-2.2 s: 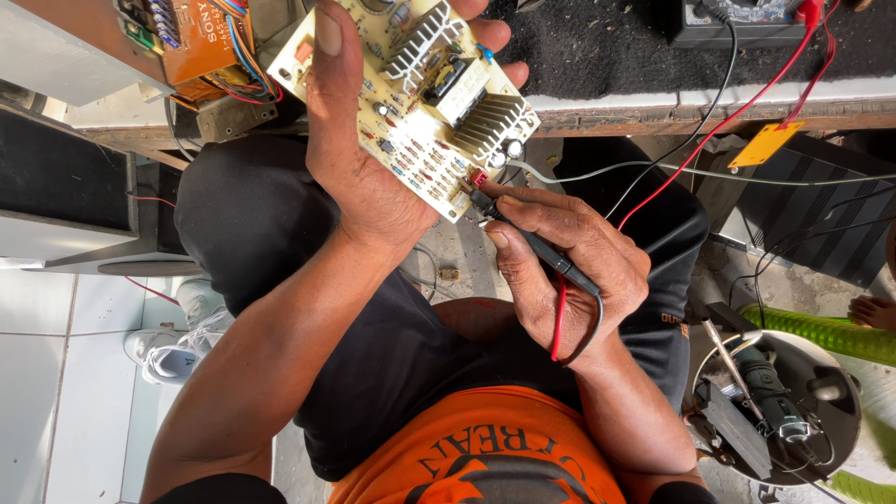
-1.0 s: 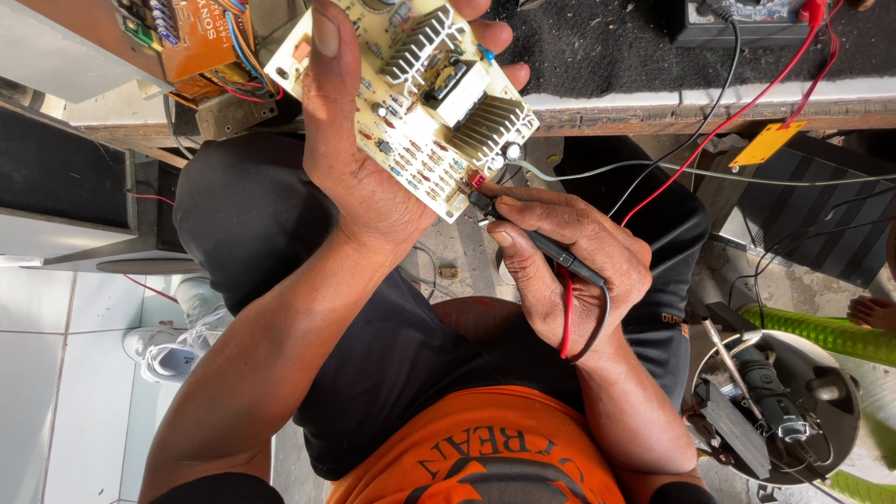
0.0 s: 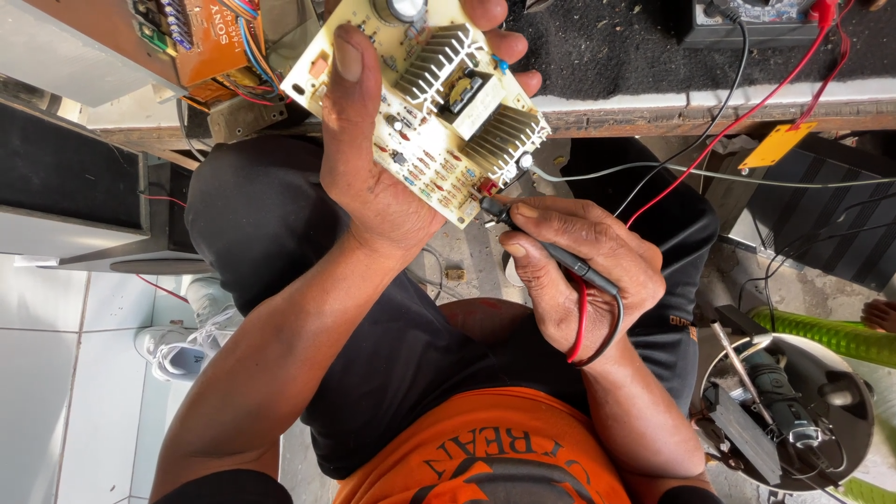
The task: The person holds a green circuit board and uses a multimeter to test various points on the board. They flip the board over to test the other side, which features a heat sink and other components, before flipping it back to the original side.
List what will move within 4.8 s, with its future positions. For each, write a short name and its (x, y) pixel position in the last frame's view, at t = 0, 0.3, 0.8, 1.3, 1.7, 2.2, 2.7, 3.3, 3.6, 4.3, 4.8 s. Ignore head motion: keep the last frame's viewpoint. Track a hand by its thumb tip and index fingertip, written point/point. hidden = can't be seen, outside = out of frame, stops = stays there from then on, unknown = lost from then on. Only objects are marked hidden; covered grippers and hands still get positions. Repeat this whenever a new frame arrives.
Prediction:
circuit board with heat sinks: (420, 95) (431, 99) (436, 102) (437, 103) (435, 102) (435, 100) (439, 102) (454, 106) (453, 106) (460, 111) (464, 114)
black and red multimeter probes: (553, 252) (544, 253) (542, 260) (540, 263) (538, 265) (535, 264) (545, 260) (546, 258) (542, 257) (543, 258) (549, 261)
left hand: (351, 48)/(473, 13) (367, 57)/(483, 17) (370, 64)/(485, 17) (373, 69)/(483, 22) (371, 66)/(477, 20) (369, 64)/(472, 20) (388, 69)/(468, 14) (414, 88)/(443, 19) (408, 91)/(437, 14) (366, 121)/(456, 19) (417, 151)/(454, 26)
right hand: (509, 238)/(520, 223) (498, 241)/(510, 225) (493, 249)/(507, 234) (495, 255)/(507, 236) (493, 256)/(503, 239) (490, 255)/(500, 237) (502, 247)/(514, 235) (505, 248)/(525, 230) (501, 250)/(522, 232) (500, 246)/(518, 236) (511, 249)/(522, 234)

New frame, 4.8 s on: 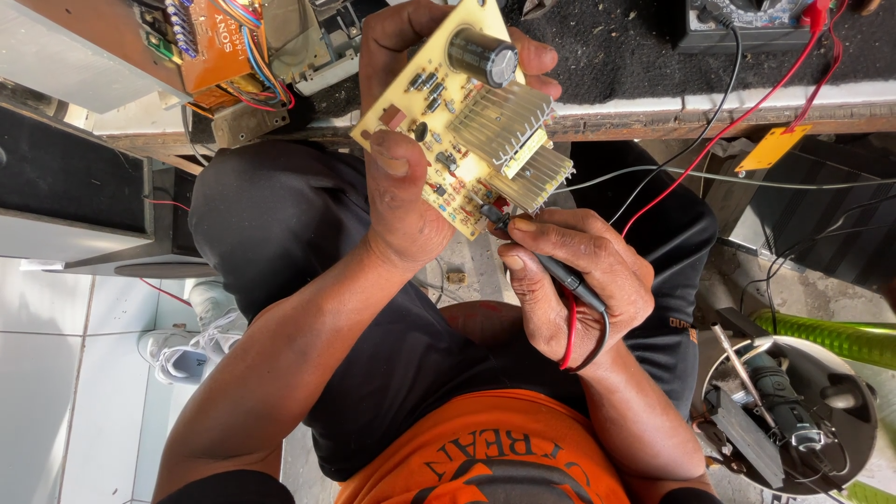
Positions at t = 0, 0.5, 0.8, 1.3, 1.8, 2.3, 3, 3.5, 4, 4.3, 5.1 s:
circuit board with heat sinks: (461, 118) (456, 109) (448, 112) (450, 112) (453, 118) (460, 120) (462, 122) (467, 116) (538, 69) (555, 57) (600, 48)
black and red multimeter probes: (546, 262) (601, 272) (678, 201) (636, 179) (604, 189) (598, 194) (591, 194) (583, 194) (618, 180) (627, 184) (629, 209)
left hand: (415, 154)/(451, 33) (378, 102)/(453, 25) (339, 57)/(466, 21) (338, 41)/(496, 32) (339, 48)/(492, 33) (349, 56)/(487, 26) (347, 47)/(482, 12) (358, 43)/(465, 0) (447, 69)/outside (528, 131)/(537, 63) (588, 151)/(568, 58)
right hand: (509, 250)/(520, 235) (587, 285)/(563, 244) (643, 199)/(660, 165) (593, 170)/(606, 143) (562, 166)/(557, 152) (555, 184)/(553, 164) (551, 205)/(540, 177) (527, 213)/(533, 195) (560, 187)/(568, 158) (568, 183)/(575, 161) (570, 183)/(592, 163)

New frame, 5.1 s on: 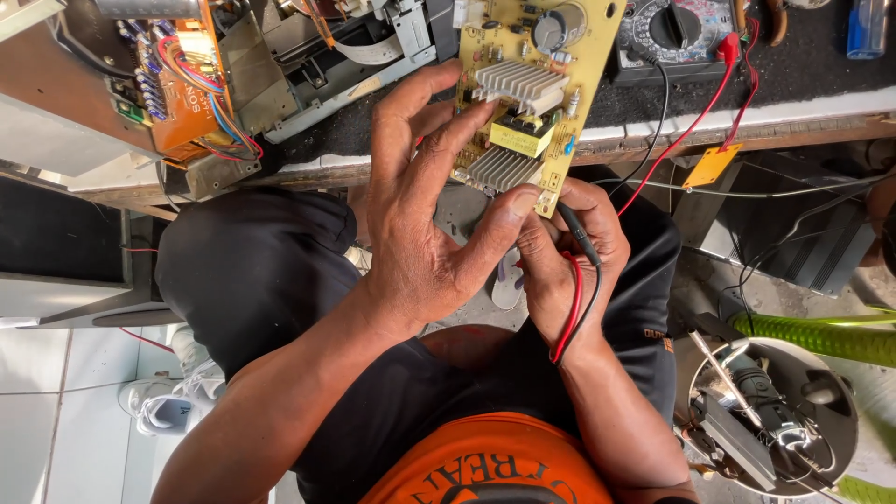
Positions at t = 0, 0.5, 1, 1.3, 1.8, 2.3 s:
circuit board with heat sinks: (528, 95) (512, 110) (507, 114) (497, 113) (487, 117) (394, 113)
black and red multimeter probes: (577, 232) (539, 250) (536, 258) (534, 253) (528, 265) (577, 267)
left hand: (520, 188)/(495, 109) (519, 177)/(495, 119) (499, 184)/(512, 115) (501, 180)/(511, 115) (481, 175)/(511, 116) (376, 144)/(385, 66)
right hand: (521, 212)/(540, 192) (504, 238)/(527, 208) (495, 259)/(509, 223) (501, 249)/(504, 221) (488, 248)/(496, 226) (517, 267)/(539, 233)

